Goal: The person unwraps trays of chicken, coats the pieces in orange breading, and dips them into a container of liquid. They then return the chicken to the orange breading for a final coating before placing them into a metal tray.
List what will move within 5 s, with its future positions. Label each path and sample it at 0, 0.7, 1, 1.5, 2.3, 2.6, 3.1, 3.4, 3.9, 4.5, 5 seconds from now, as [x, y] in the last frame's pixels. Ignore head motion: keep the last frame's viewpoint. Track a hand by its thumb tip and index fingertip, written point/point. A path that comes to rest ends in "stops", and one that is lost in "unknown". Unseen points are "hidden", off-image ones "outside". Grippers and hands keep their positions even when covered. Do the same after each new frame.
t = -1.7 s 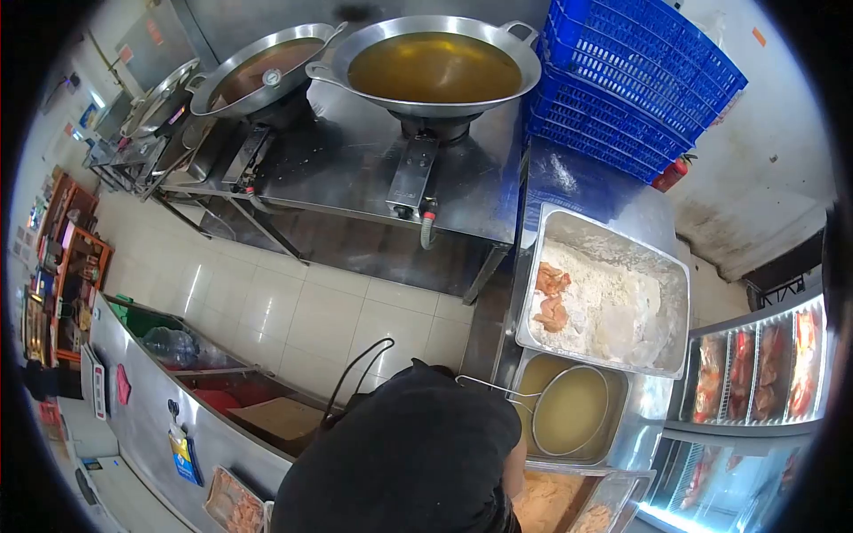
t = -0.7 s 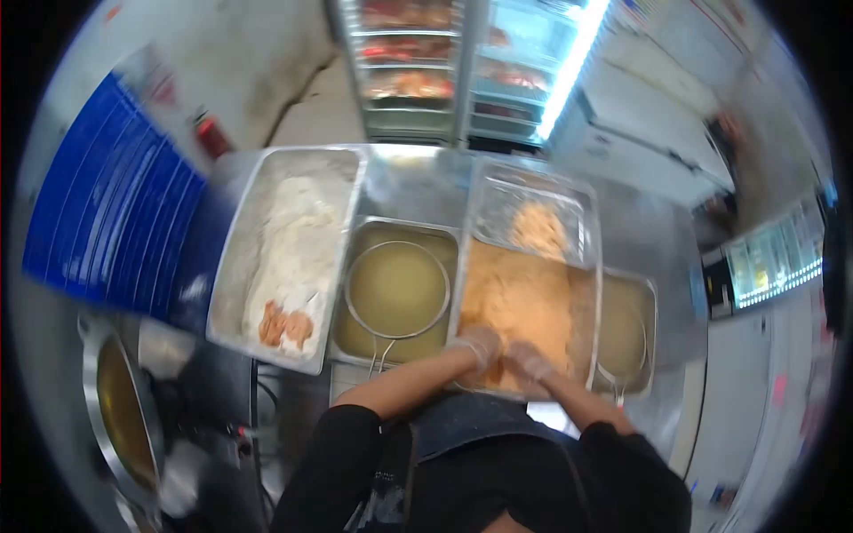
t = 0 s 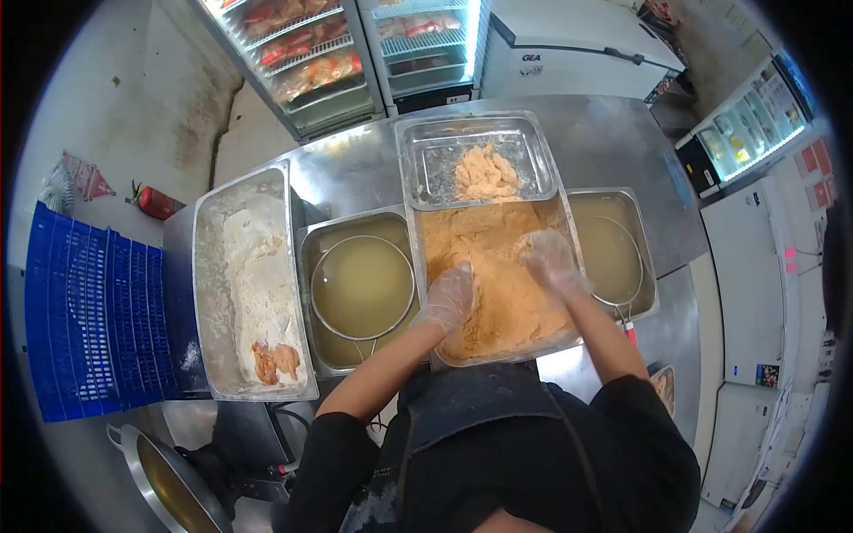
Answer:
handful of breaded chicken strips: [530, 247] [493, 254] [521, 190] [498, 178] stops
left hand: [467, 288]/[464, 276] [477, 265]/[475, 256] [472, 244]/[464, 228] [469, 313]/[468, 307] [467, 320]/[466, 314] [471, 307]/[467, 300] [469, 340]/[472, 325] [474, 322]/[463, 297] [475, 334]/[473, 321] [459, 334]/[466, 316] [468, 338]/[470, 324]
right hand: [524, 251]/[528, 245] [514, 257]/[510, 258] [537, 204]/[538, 207] [489, 325]/[497, 309] [490, 326]/[495, 305] [499, 323]/[495, 315] [475, 342]/[472, 322] [485, 326]/[485, 312] [471, 345]/[461, 320] [500, 313]/[503, 304] [498, 317]/[494, 303]

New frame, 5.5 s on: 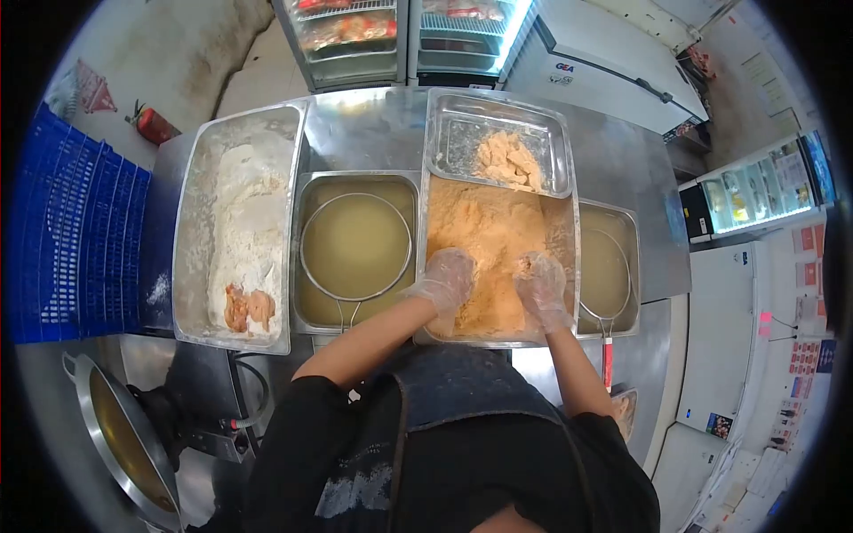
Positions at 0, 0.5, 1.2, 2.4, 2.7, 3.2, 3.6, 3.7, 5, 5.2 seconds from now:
handful of breaded chicken strips: [528, 266] [540, 219] [486, 246] [537, 163] stops
left hand: [466, 279]/[462, 274] [467, 271]/[463, 266] [482, 245]/[485, 239] [448, 307]/[447, 298] [451, 321]/[460, 307] [449, 304]/[454, 287] [457, 301]/[454, 293] [460, 302]/[458, 291] [457, 274]/[453, 270] [456, 272]/[454, 266]
right hand: [517, 275]/[526, 259] [546, 217]/[549, 208] [512, 255]/[508, 249] [484, 291]/[483, 266] [485, 306]/[485, 296] [480, 303]/[484, 291] [499, 312]/[496, 303] [494, 305]/[491, 292] [530, 271]/[531, 263] [530, 272]/[535, 258]

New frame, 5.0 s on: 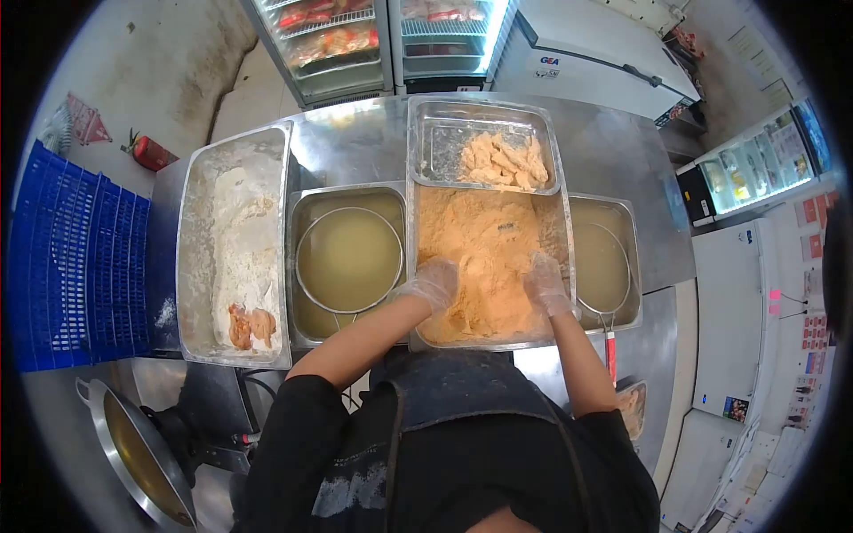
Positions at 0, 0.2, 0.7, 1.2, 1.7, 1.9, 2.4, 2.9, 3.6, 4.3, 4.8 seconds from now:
breaded chicken strips: hidden [534, 259] [530, 253] [529, 216] [529, 258] [524, 220] hidden hidden hidden hidden hidden
pile of breaded chicken strips: [503, 161] [503, 161] [503, 161] [503, 161] [503, 161] [503, 161] [503, 161] [503, 161] [503, 161] [503, 157] [514, 148]
left hand: [450, 280]/[446, 277] [449, 279]/[446, 273] [451, 279]/[451, 273] [460, 272]/[457, 264] [467, 278]/[459, 260] [467, 294]/[459, 274] [459, 317]/[452, 309] [468, 270]/[454, 270] [454, 289]/[449, 284] [441, 188]/[445, 199] [443, 181]/[450, 192]
right hand: [524, 272]/[525, 263] [523, 273]/[527, 258] [528, 247]/[536, 246] [518, 218]/[515, 222] [520, 257]/[522, 250] [543, 211]/[543, 204] [493, 315]/[504, 302] [467, 298]/[466, 288] [485, 309]/[480, 291] [464, 159]/[460, 148] [498, 144]/[494, 132]

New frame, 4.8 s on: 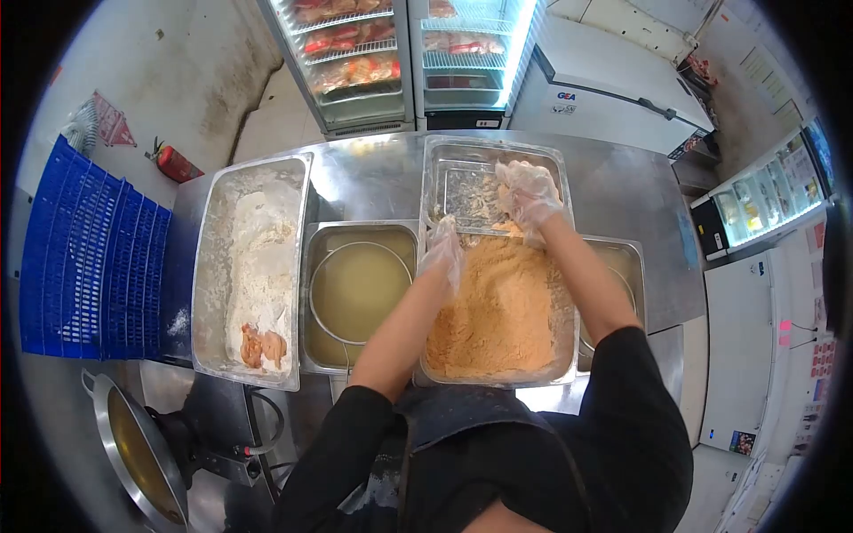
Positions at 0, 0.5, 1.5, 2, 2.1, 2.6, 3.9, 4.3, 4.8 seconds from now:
left hand: [454, 223]/[462, 233] [502, 293]/[482, 261] [506, 330]/[506, 292] [503, 343]/[511, 309] [503, 345]/[512, 315] [501, 348]/[503, 328] [473, 322]/[484, 303] [494, 311]/[501, 293] [493, 299]/[492, 281]
right hand: [509, 187]/[506, 175] [519, 288]/[514, 291] [494, 273]/[496, 281] [485, 290]/[488, 291] [486, 288]/[489, 290] [499, 284]/[490, 276] [521, 268]/[522, 281] [532, 297]/[516, 298] [504, 288]/[491, 306]

